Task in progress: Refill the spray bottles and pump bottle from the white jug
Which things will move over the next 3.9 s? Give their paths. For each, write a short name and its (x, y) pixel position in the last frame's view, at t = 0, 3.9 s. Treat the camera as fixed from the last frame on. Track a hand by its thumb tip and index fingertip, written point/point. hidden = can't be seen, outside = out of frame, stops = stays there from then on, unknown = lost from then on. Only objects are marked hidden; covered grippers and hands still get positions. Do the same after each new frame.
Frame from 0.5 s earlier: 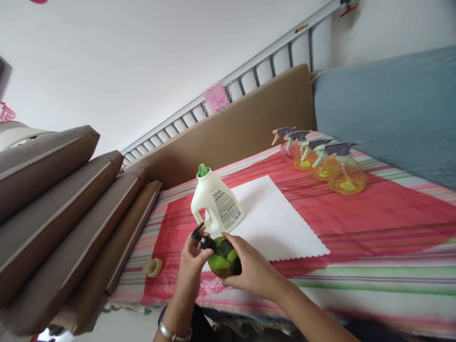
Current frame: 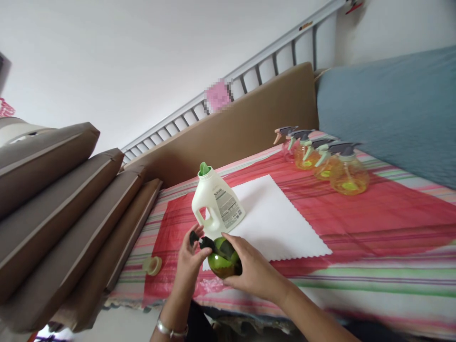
dark green pump bottle: (224, 259) (165, 209)
yellow spray bottle: (349, 177) (264, 222)
grey spray head with tube: (341, 150) (261, 190)
right hand: (227, 279)/(222, 233) (269, 228)/(267, 202)

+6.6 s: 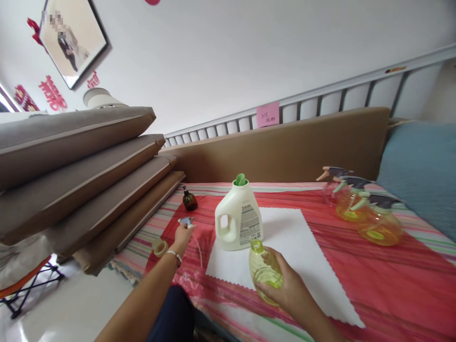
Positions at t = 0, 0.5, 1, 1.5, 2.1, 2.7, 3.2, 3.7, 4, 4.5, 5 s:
white jug with green spout: (239, 217) (239, 217) (236, 218) (237, 235) (248, 236) (251, 237) (250, 237) (249, 239) (249, 238) (248, 239) (226, 233)
yellow spray bottle: (266, 273) (271, 265) (303, 260) (340, 245) (346, 227) (345, 222) (341, 217) (341, 206) (341, 196) (331, 195) (309, 230)
grey spray head with tube: (185, 222) (190, 232) stops
left hand: (194, 222)/(193, 224) (216, 219)/(214, 210) (220, 212)/(221, 205) (223, 222)/(226, 217) (239, 222)/(246, 217) (241, 224)/(248, 220) (241, 224)/(248, 220) (239, 225)/(246, 221) (238, 226)/(245, 222) (238, 226)/(245, 222) (211, 221)/(214, 216)
right hand: (261, 279)/(263, 248) (265, 271)/(269, 242) (295, 263)/(305, 240) (329, 258)/(337, 223) (364, 243)/(338, 212) (382, 230)/(336, 207) (363, 219)/(327, 204) (333, 216)/(312, 206) (319, 219)/(301, 208) (307, 218)/(295, 211) (300, 229)/(314, 204)

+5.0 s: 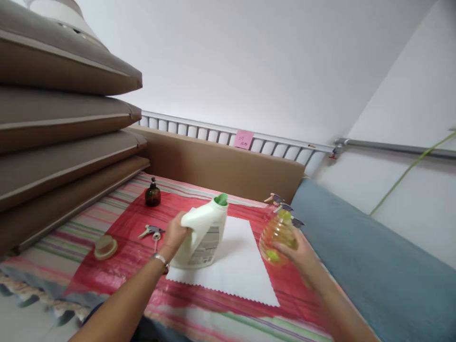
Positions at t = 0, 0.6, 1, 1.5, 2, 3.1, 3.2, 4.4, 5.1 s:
white jug with green spout: (202, 236) (207, 227) stops
yellow spray bottle: (277, 239) (241, 261) (236, 266) (208, 282) (203, 294) (222, 278) stops
grey spray head with tube: (152, 231) (152, 231) (158, 230) (149, 205) (160, 207) (203, 242) (203, 242) (196, 240) (200, 236)
left hand: (189, 222)/(192, 217) (193, 228)/(192, 216) (163, 229)/(158, 233) (158, 207)/(156, 211) (173, 214)/(168, 213) (213, 257)/(210, 246) (215, 259)/(212, 249) (212, 255)/(203, 240) (212, 250)/(206, 242)
right hand: (275, 238)/(281, 220) (239, 259)/(244, 247) (235, 267)/(239, 249) (206, 300)/(205, 263) (203, 318)/(200, 274) (219, 299)/(223, 258) (217, 301)/(222, 260) (213, 300)/(220, 257) (214, 301)/(220, 256)

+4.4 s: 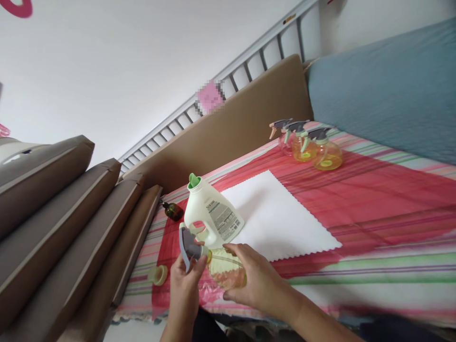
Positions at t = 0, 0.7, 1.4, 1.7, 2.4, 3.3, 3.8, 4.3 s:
yellow spray bottle: (227, 269) (225, 271) (232, 293) (234, 293) (235, 290) (232, 282) (233, 282) (232, 287)
grey spray head with tube: (189, 246) (189, 241) (192, 233) (192, 236) hidden (189, 239) (196, 232) (196, 247)
right hand: (229, 296)/(223, 246) (226, 299)/(221, 246) (229, 295)/(219, 264) (232, 295)/(220, 263) (232, 297)/(221, 259) (226, 297)/(220, 251) stops

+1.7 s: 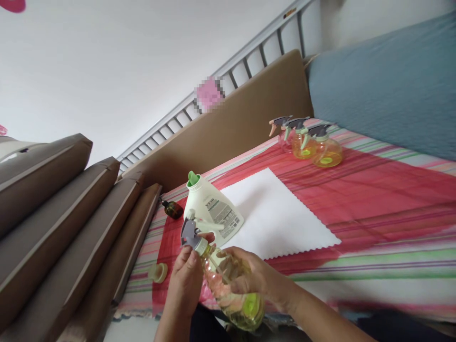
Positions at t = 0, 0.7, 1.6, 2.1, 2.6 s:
yellow spray bottle: (234, 290) (234, 287) (231, 279) (232, 279) (231, 285)
grey spray head with tube: (191, 234) hidden (188, 237) (195, 230) (197, 244)
right hand: (231, 292)/(219, 260) (232, 294)/(220, 257) (225, 294)/(219, 249) stops

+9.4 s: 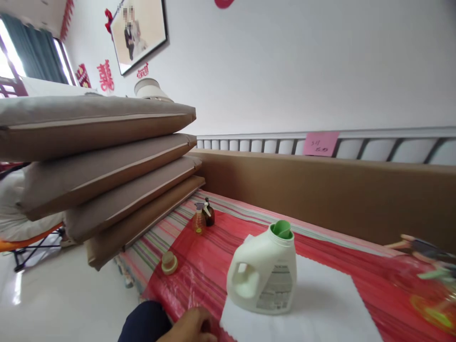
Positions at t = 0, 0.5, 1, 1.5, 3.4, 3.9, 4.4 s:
white jug with green spout: (264, 274) (264, 274) (264, 274) (264, 274) (264, 274) (265, 279) (273, 285)
grey spray head with tube: hidden outside outside (278, 331) (183, 229) (225, 242) (238, 234)
left hand: (219, 341)/(216, 332) outside outside outside/(283, 337) (196, 228)/(194, 238) (238, 243)/(239, 239) (250, 236)/(255, 238)

